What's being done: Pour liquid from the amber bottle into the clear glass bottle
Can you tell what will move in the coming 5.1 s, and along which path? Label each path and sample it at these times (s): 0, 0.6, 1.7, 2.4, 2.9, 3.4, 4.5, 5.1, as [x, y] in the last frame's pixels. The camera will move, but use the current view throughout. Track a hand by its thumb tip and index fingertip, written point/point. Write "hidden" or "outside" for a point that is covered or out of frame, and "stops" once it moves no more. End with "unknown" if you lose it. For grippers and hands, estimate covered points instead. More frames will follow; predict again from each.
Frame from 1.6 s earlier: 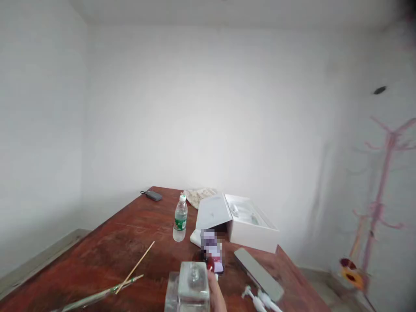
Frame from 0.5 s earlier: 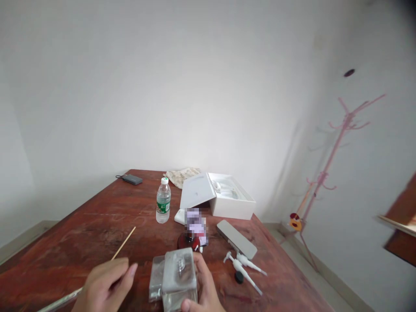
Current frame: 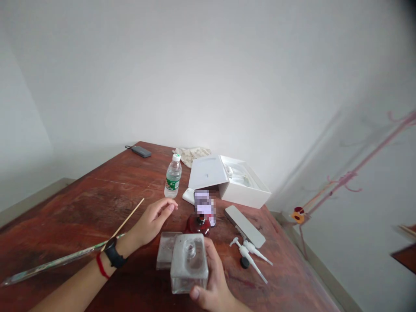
clear square glass bottle: [189, 263] [185, 264] [187, 263] [188, 261] [190, 260] [206, 251] [238, 218] [239, 217]
round amber bottle: [197, 228] [197, 228] [197, 228] [197, 228] [197, 228] [197, 228] [185, 204] [199, 231]
left hand: [175, 204]/[178, 210] [177, 223]/[184, 222] [181, 223]/[182, 229] [181, 223]/[181, 232] [181, 224]/[181, 234] [183, 216]/[188, 211] [190, 218]/[191, 187] [202, 255]/[208, 218]
right hand: [194, 299]/[188, 244] [188, 290]/[181, 248] [190, 299]/[187, 246] [187, 296]/[189, 243] [192, 293]/[191, 246] [213, 283]/[202, 233] [242, 230]/[236, 206] [244, 227]/[230, 205]

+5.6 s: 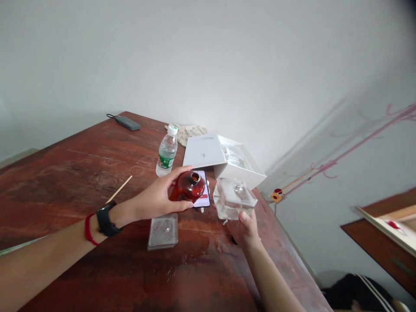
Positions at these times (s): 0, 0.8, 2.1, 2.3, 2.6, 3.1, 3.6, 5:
clear square glass bottle: [234, 198] [222, 199] [215, 199] [215, 199] [215, 199] stops
round amber bottle: [187, 187] [184, 185] [182, 187] [182, 187] [181, 188] [181, 191] [183, 194] [183, 196]
left hand: [193, 203]/[194, 168] [189, 203]/[194, 169] [185, 203]/[196, 173] [185, 202]/[195, 173] [185, 204]/[196, 174] [185, 206]/[193, 177] [186, 210]/[196, 182] [185, 211]/[193, 183]
right hand: [239, 209]/[230, 184] [225, 214]/[223, 190] [213, 211]/[216, 187] [213, 212]/[216, 186] [213, 210]/[216, 186] [212, 210]/[216, 189] stops

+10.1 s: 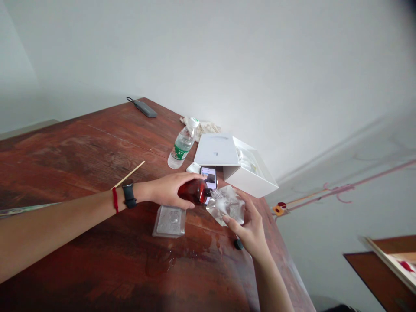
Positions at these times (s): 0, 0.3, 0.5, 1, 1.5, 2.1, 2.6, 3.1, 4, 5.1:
clear square glass bottle: [226, 205] [225, 205] [226, 205] [225, 206] [225, 206] [223, 205] [223, 202] [222, 197] [224, 194] [225, 193]
round amber bottle: [194, 192] [194, 191] [194, 191] [194, 191] [194, 191] [194, 190] [193, 187] [191, 185] stops
left hand: [192, 208]/[206, 183] [192, 208]/[207, 183] [192, 208]/[208, 182] [192, 208]/[207, 182] [193, 208]/[207, 182] [193, 207]/[206, 182] [194, 205]/[206, 179] [193, 201]/[204, 176] stops
right hand: [222, 214]/[229, 193] [222, 215]/[230, 194] [223, 215]/[230, 193] [223, 215]/[230, 193] [222, 214]/[230, 192] [221, 213]/[228, 193] [221, 210]/[226, 190] [221, 204]/[225, 187] [222, 201]/[225, 183] [222, 200]/[224, 181]

